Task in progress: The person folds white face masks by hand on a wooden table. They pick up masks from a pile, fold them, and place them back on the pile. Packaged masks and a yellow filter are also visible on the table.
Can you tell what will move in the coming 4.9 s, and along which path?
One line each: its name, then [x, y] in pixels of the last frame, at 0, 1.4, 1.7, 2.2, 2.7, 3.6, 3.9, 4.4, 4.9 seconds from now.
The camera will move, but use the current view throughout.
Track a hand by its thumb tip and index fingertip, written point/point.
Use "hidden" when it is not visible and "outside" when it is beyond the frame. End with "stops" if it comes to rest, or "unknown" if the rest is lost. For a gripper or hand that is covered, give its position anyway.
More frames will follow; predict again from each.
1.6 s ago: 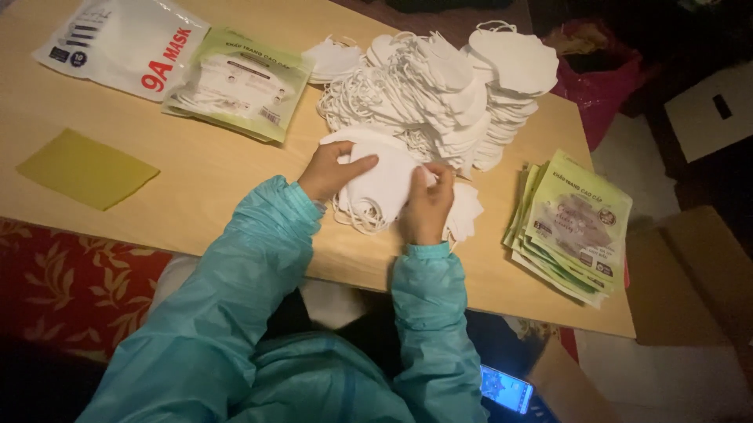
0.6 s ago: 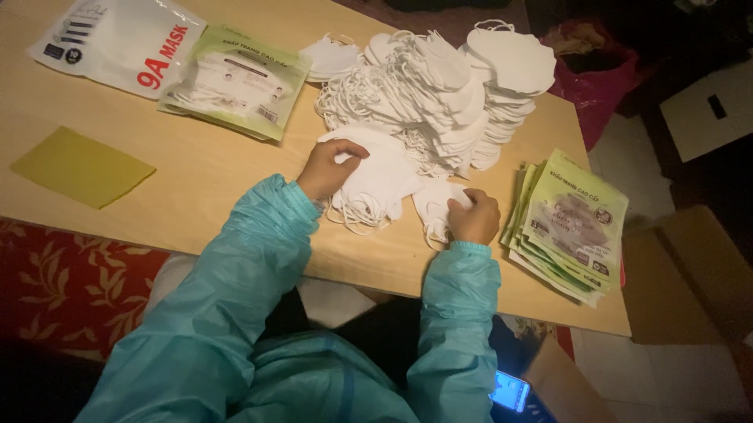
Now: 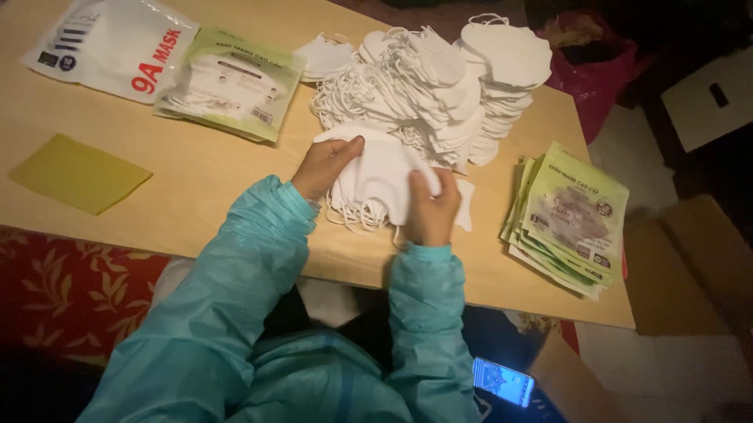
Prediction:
stack of white face masks: [367, 176] [368, 171] [369, 172] [370, 173] [373, 179] [338, 130] [364, 170] [364, 165] [369, 172]
small stack of white face masks: hidden hidden hidden hidden hidden [413, 188] [434, 198] [452, 204] [452, 204]
white face mask: hidden [450, 159] [378, 162] hidden hidden hidden hidden hidden hidden
white face mask: hidden hidden [451, 205] [445, 203] [389, 165] hidden hidden hidden hidden
white face mask: hidden hidden hidden hidden hidden hidden hidden [436, 177] [374, 165]
left hand: [363, 144]/[363, 151] [355, 147]/[363, 142] [362, 155]/[359, 146] [352, 161]/[363, 141] [376, 160]/[369, 151] [319, 115]/[320, 113] [359, 146]/[349, 140] [363, 142]/[360, 144] [365, 157]/[359, 130]
right hand: [419, 172]/[428, 169] [442, 188]/[437, 183] [382, 193]/[393, 172] [459, 201]/[476, 196] [413, 164]/[429, 160] [409, 193]/[449, 171] [433, 199]/[461, 195] [467, 184]/[472, 184] [435, 176]/[449, 171]

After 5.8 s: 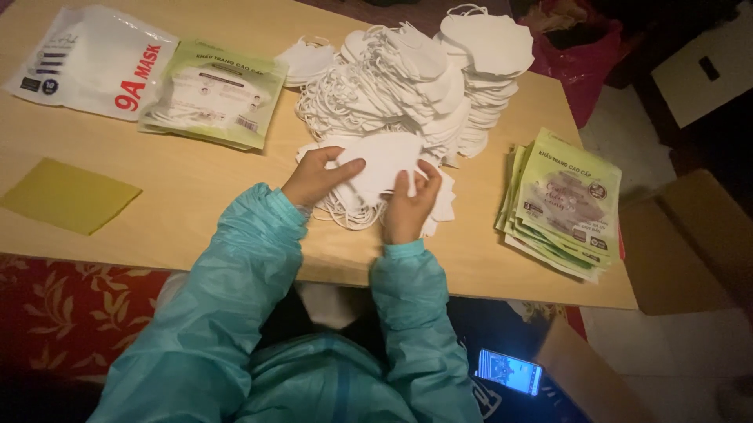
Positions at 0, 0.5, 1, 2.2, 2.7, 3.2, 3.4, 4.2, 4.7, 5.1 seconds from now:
stack of white face masks: [351, 182] [359, 174] [356, 174] [358, 177] [356, 186] [360, 176] [362, 175] [367, 178] [369, 178] [361, 184]
white face mask: [381, 161] [362, 165] hidden hidden hidden hidden hidden hidden hidden hidden
white face mask: hidden [419, 186] [424, 167] hidden hidden hidden hidden hidden hidden hidden
white face mask: hidden hidden hidden [420, 187] [378, 171] [361, 168] hidden hidden hidden hidden
white face mask: hidden hidden hidden hidden hidden hidden hidden [424, 191] [448, 174] [373, 169]
left hand: [361, 160]/[357, 157] [344, 162]/[352, 147] [347, 158]/[355, 156] [348, 163]/[353, 154] [359, 169]/[353, 163] [348, 154]/[341, 149] [344, 161]/[345, 135] [356, 165]/[352, 164] [346, 158]/[353, 139] [359, 163]/[356, 157]
right hand: [408, 173]/[425, 164] [421, 200]/[451, 186] [448, 179]/[471, 174] [449, 198]/[457, 188] [409, 172]/[422, 158] [429, 206]/[447, 202] [457, 194]/[469, 197] [434, 194]/[462, 181] [485, 190]/[489, 191] [412, 172]/[418, 168]

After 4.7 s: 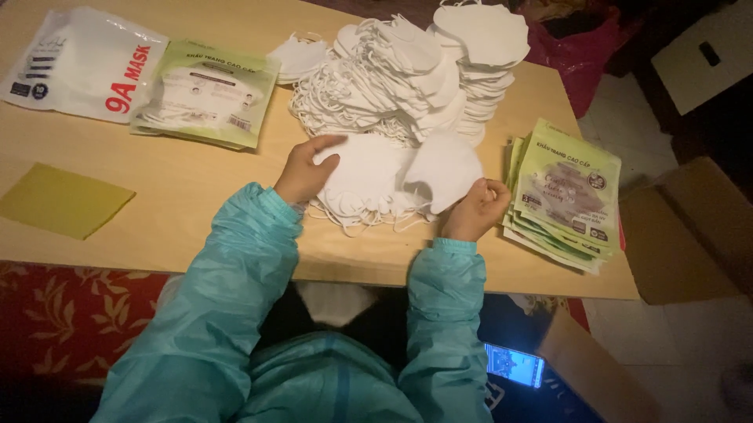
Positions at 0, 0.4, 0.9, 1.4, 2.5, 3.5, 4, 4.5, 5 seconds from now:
stack of white face masks: [362, 175] [354, 181] [358, 178] [348, 182] [355, 178] [358, 184] [355, 172] [358, 173] [307, 148]
white face mask: [444, 168] [366, 166] hidden hidden hidden hidden hidden hidden hidden
white face mask: hidden hidden [419, 180] [388, 158] hidden hidden hidden hidden hidden
white face mask: hidden hidden hidden hidden hidden [385, 166] [358, 159] hidden hidden
left hand: [338, 155]/[345, 136] [352, 159]/[349, 154] [337, 161]/[343, 127] [337, 150]/[348, 136] [333, 146]/[345, 130] [347, 146]/[343, 142] [328, 141]/[329, 123] [329, 147]/[342, 140] [286, 117]/[279, 108]
right hand: [481, 184]/[485, 184] [407, 167]/[412, 163] [446, 178]/[454, 175] [424, 162]/[428, 163] [455, 175]/[468, 171] [426, 167]/[429, 162] [418, 177]/[438, 167] [436, 173]/[440, 178] [358, 136]/[364, 129]

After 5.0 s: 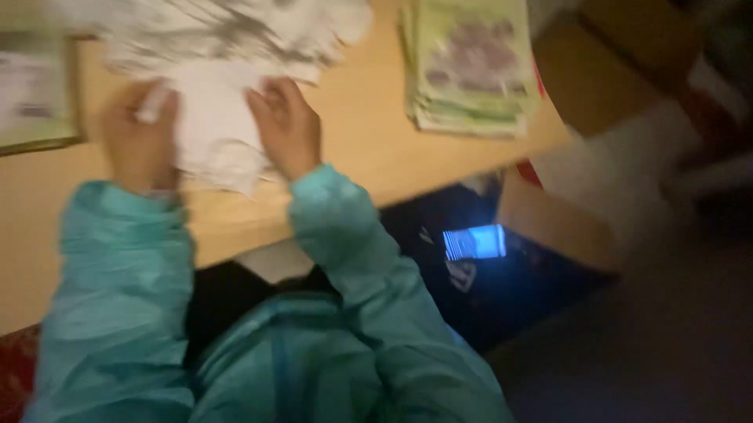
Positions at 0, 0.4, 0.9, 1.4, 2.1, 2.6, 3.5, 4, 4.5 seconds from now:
stack of white face masks: [212, 123] [158, 91] [240, 132] [214, 113] [242, 129] [263, 147] [274, 154] stops
white face mask: hidden [232, 120] [252, 103] hidden hidden hidden hidden hidden hidden
white face mask: hidden hidden hidden hidden hidden [284, 120] [277, 148] hidden hidden
left hand: [173, 91]/[161, 82] [154, 111]/[123, 84] [203, 108]/[204, 91] [166, 86]/[186, 74] [204, 112]/[205, 98] [225, 107]/[232, 103] [248, 123]/[249, 121] [243, 122]/[245, 117] [245, 122]/[243, 118]
right hand: [260, 98]/[268, 89] [251, 119]/[256, 114] [318, 99]/[319, 94] [266, 144]/[292, 118] [355, 121]/[361, 122] [324, 119]/[329, 111] [457, 294]/[471, 279] [452, 303]/[468, 272] [462, 318]/[495, 290]

